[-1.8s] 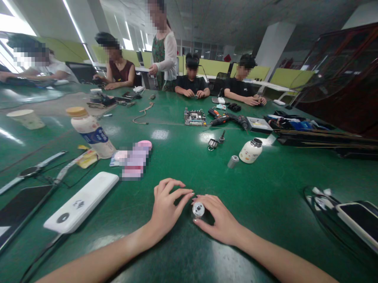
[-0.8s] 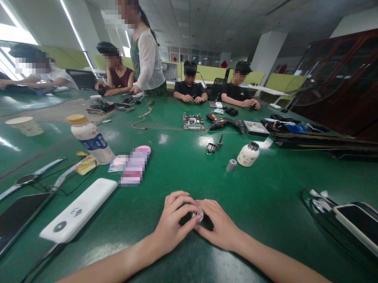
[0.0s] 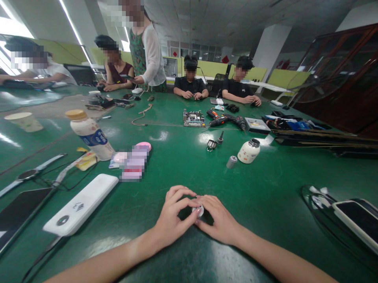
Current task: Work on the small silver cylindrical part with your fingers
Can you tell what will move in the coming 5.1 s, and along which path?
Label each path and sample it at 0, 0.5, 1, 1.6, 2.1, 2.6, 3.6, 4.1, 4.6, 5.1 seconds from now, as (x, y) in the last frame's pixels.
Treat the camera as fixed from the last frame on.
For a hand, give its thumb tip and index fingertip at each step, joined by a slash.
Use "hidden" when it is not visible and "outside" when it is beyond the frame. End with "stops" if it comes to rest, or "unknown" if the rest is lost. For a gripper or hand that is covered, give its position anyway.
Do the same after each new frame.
left hand: (196, 208)/(200, 209) (189, 196)/(192, 194) (189, 197)/(191, 194) (194, 208)/(204, 205) (189, 195)/(193, 191) (189, 198)/(194, 195) (194, 210)/(205, 204) (192, 200)/(195, 198) (187, 198)/(190, 195) (193, 203)/(199, 201)

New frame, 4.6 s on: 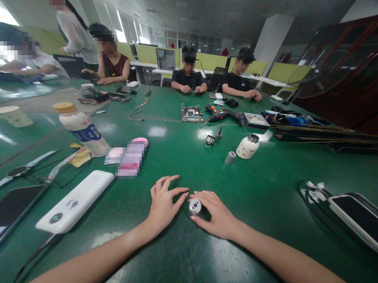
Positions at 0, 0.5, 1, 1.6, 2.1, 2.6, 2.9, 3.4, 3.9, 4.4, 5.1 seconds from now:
left hand: (185, 194)/(188, 191) (190, 199)/(197, 197) (195, 209)/(203, 210) (193, 208)/(203, 206) (181, 205)/(189, 211) (192, 205)/(198, 203) (194, 205)/(197, 204) (197, 205)/(196, 205) (186, 190)/(184, 190) (193, 200)/(191, 199) (192, 207)/(199, 205)

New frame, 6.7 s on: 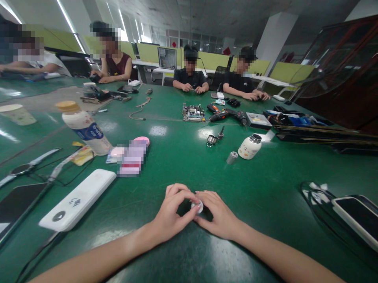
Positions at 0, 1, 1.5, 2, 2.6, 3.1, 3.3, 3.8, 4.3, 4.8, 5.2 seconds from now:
left hand: (195, 205)/(198, 202) (189, 192)/(186, 192) (189, 191)/(188, 189) (198, 205)/(197, 203) (196, 207)/(201, 200) (198, 205)/(197, 198) (200, 205)/(197, 199) (201, 206)/(199, 194) (189, 190)/(186, 187) (191, 192)/(189, 188) (198, 206)/(197, 204)

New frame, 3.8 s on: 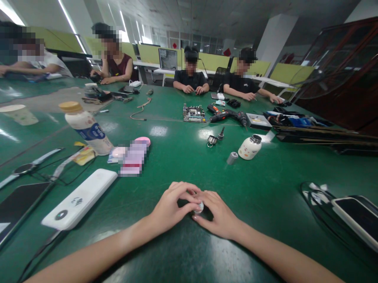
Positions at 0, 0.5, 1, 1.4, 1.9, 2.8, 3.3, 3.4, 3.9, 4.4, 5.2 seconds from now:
left hand: (201, 206)/(200, 194) (189, 190)/(186, 187) (191, 191)/(189, 188) (198, 206)/(197, 203) (200, 217)/(198, 189) (198, 216)/(202, 206) (198, 216)/(202, 206) (198, 215)/(203, 205) (198, 214)/(204, 206) (196, 214)/(204, 202) (195, 215)/(204, 202)
right hand: (195, 218)/(192, 205) (195, 219)/(191, 203) (195, 219)/(192, 203) (195, 218)/(191, 202) (204, 219)/(196, 196) (206, 194)/(205, 195) (207, 195)/(204, 194) (202, 201)/(198, 198) (195, 206)/(192, 205) (197, 205)/(192, 203) (196, 210)/(194, 201)

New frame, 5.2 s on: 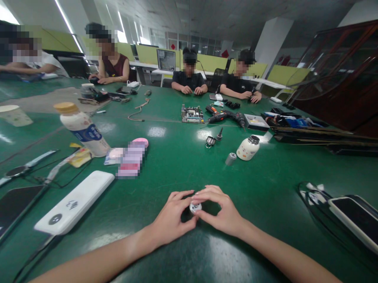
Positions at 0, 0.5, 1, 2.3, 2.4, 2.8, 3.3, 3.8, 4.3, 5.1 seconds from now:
right hand: (195, 212)/(193, 202) (194, 208)/(194, 205) (207, 194)/(209, 194) (195, 206)/(197, 211) (195, 205)/(196, 210) (195, 204)/(198, 198) (204, 192)/(207, 194) (208, 196)/(209, 194) (195, 207)/(196, 211) (197, 206)/(196, 211)

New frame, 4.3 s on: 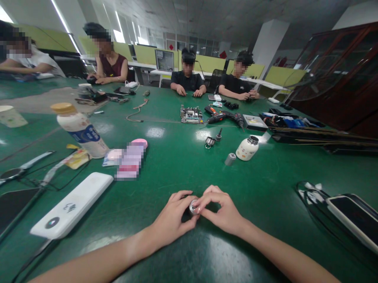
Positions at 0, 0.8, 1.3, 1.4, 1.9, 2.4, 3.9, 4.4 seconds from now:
left hand: (194, 216)/(200, 208) (195, 216)/(201, 208) (194, 217)/(201, 207) (195, 217)/(201, 207) (195, 217)/(202, 209) (195, 217)/(201, 204) (195, 216)/(203, 206) (191, 216)/(197, 193)
right hand: (195, 208)/(196, 212) (197, 207)/(197, 212) (199, 212)/(193, 209) (199, 212)/(195, 210) (196, 211)/(200, 215) (209, 188)/(212, 191) (197, 208)/(200, 215) (193, 216)/(196, 194)

